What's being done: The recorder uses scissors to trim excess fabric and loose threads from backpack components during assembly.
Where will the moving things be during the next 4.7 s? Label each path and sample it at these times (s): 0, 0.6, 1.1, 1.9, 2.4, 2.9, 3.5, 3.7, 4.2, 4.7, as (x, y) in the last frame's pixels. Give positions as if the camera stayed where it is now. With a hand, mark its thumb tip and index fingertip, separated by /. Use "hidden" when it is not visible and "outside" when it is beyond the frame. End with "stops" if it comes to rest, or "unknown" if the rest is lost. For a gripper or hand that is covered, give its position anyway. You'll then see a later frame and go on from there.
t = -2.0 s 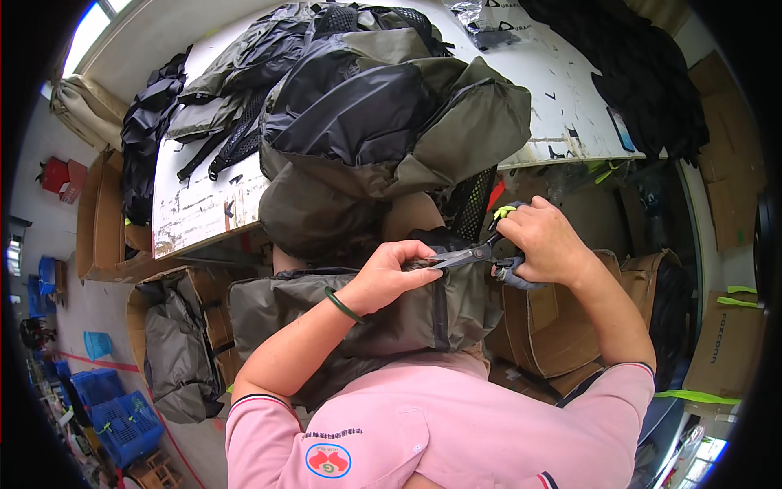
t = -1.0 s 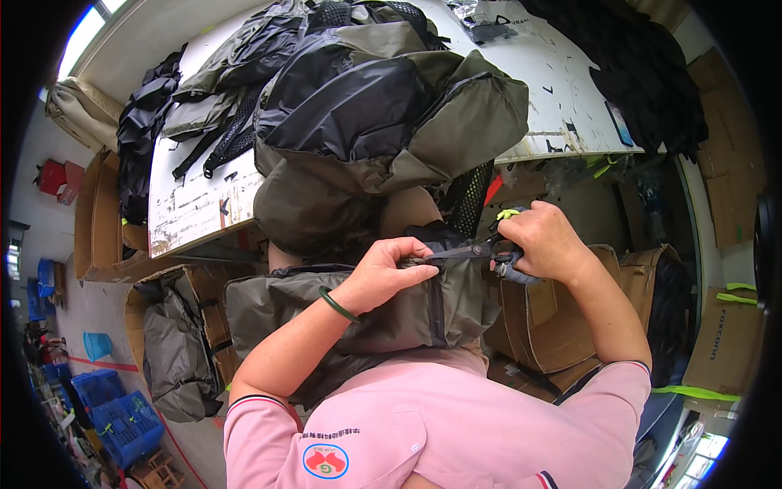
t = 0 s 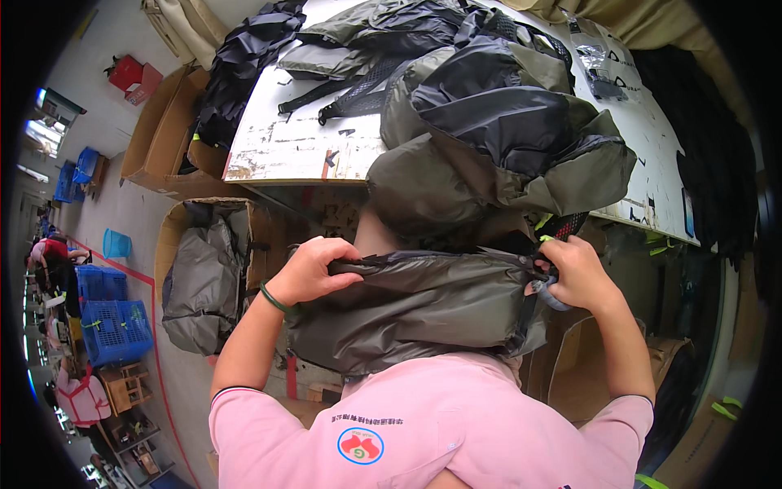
scissors with wrapped handles: (533, 265) (417, 261) (409, 264) (405, 267) (462, 275) (396, 242) (397, 256) (404, 255) (405, 258) (423, 237)
olive and black backpack shell: (415, 308) (389, 317) (386, 320) (383, 325) (378, 307) (367, 315) (368, 324) (374, 325) (374, 326) (384, 322)
left hand: (359, 279)/(355, 261) (349, 287)/(346, 272) (348, 290)/(348, 268) (346, 294)/(349, 254) (313, 262)/(317, 247) (323, 278)/(327, 261) (337, 292)/(342, 274) (341, 296)/(346, 278) stops
right hand: (533, 291)/(553, 267) (435, 290)/(448, 253) (422, 295)/(441, 259) (418, 298)/(436, 262) (451, 290)/(468, 278) (416, 269)/(429, 228) (422, 280)/(431, 242) (434, 281)/(446, 245) (435, 289)/(450, 250) (444, 270)/(460, 232)

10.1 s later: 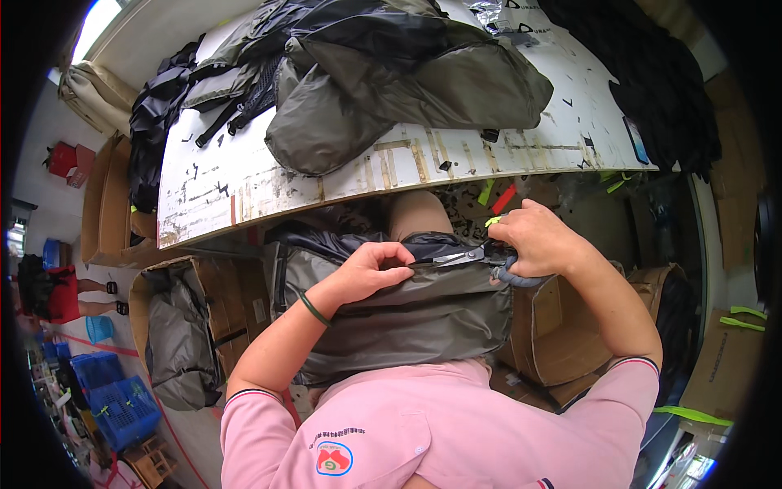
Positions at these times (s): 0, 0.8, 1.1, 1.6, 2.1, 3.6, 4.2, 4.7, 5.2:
scissors with wrapped handles: (478, 254) (470, 255) (469, 252) (465, 252) (494, 244) (309, 266) (316, 275) (406, 154) (477, 68)
olive and black backpack shell: (397, 313) (395, 317) (395, 316) (395, 316) (385, 297) (356, 320) (357, 320) (180, 314) (153, 337)
left hand: (411, 274)/(412, 272) (415, 275)/(417, 270) (415, 273)/(416, 270) (414, 271)/(415, 269) (309, 257)/(303, 244) (273, 289)/(266, 285) (273, 288)/(266, 285) (92, 357)/(94, 361) (176, 321)/(167, 314)
right hand: (500, 280)/(512, 248) (491, 274)/(505, 246) (496, 264)/(506, 246) (505, 253)/(504, 244) (508, 256)/(507, 246) (328, 287)/(334, 257) (329, 294)/(339, 264) (376, 188)/(409, 169) (467, 81)/(484, 69)

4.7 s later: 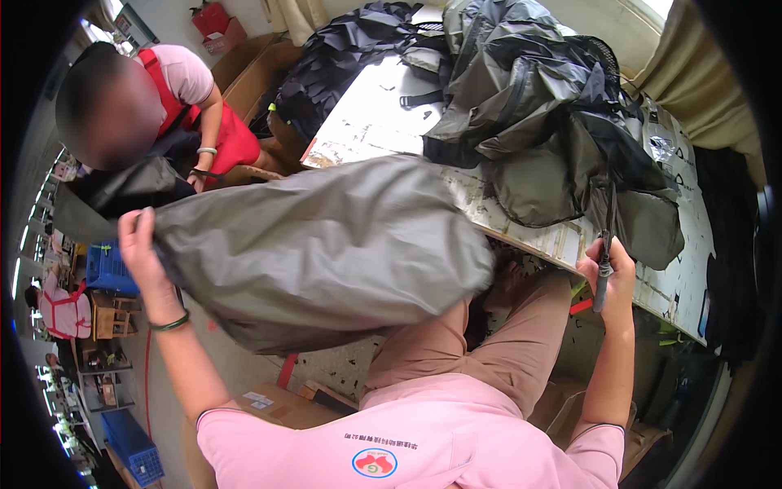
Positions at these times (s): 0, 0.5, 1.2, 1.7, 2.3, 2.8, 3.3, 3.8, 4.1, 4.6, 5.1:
scissors with wrapped handles: (605, 251) (651, 205) hidden (726, 331) (588, 314) (560, 344) (573, 308) (577, 308) (510, 290) (492, 291) (488, 293)
olive and black backpack shell: (324, 251) (268, 252) (268, 252) hidden hidden hidden hidden hidden hidden hidden hidden
olive and black backpack shell: (629, 202) (629, 193) (743, 225) hidden (489, 347) (470, 340) (464, 336) (470, 335) (460, 341) stops
left hand: (149, 215)/(148, 220) (262, 239)/(256, 226) (628, 176)/(644, 131) (684, 436)/(712, 389) (411, 388)/(428, 377) (416, 249)/(412, 249) (364, 252)/(361, 236) (440, 276)/(445, 260) (437, 287)/(443, 278) stops
right hand: (576, 261)/(595, 260) (639, 210)/(655, 209) unknown

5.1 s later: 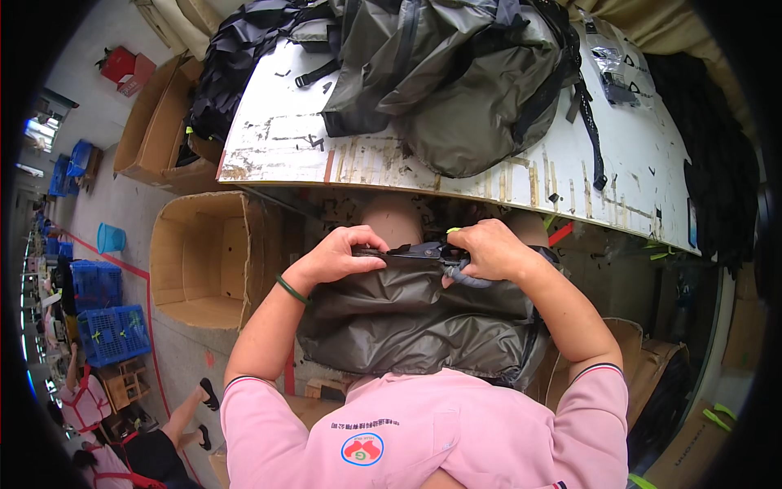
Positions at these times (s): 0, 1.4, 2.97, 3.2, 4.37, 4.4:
scissors with wrapped handles: (440, 257) (466, 251) hidden hidden (593, 307) (594, 306)
olive and black backpack shell: (418, 318) (403, 312) (293, 98) (297, 162) (493, 319) (494, 319)
left hand: (383, 268)/(385, 255) (325, 268)/(332, 245) (349, 268)/(347, 237) (85, 270)/(82, 228) (543, 291)/(557, 278) (543, 293)/(558, 280)

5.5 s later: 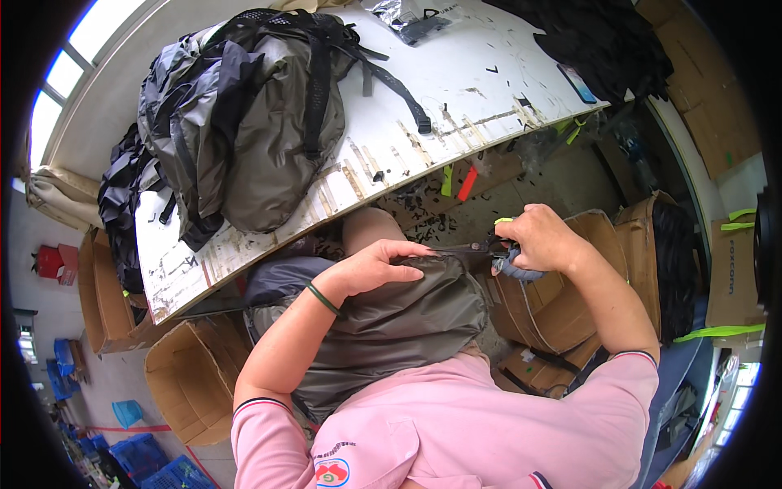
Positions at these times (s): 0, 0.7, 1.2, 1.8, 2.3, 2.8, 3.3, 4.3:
scissors with wrapped handles: (481, 248) (461, 234) (421, 249) (422, 253) (405, 255) (400, 260) (398, 259) (452, 240)
olive and black backpack shell: (381, 324) (366, 324) (362, 332) (359, 335) (359, 334) (357, 335) (356, 335) (353, 321)
left hand: (420, 276)/(435, 256) (356, 288)/(351, 277) (355, 292)/(354, 289) (357, 294)/(354, 291) (361, 296)/(355, 291) (362, 294)/(352, 280) (362, 295)/(351, 275) (287, 302)/(279, 296)
right hand: (498, 270)/(515, 244) (456, 260)/(465, 249) (452, 261)/(451, 228) (461, 252)/(453, 234) (442, 250)/(431, 234) (432, 268)/(429, 239) (427, 274)/(427, 241) (463, 241)/(460, 228)

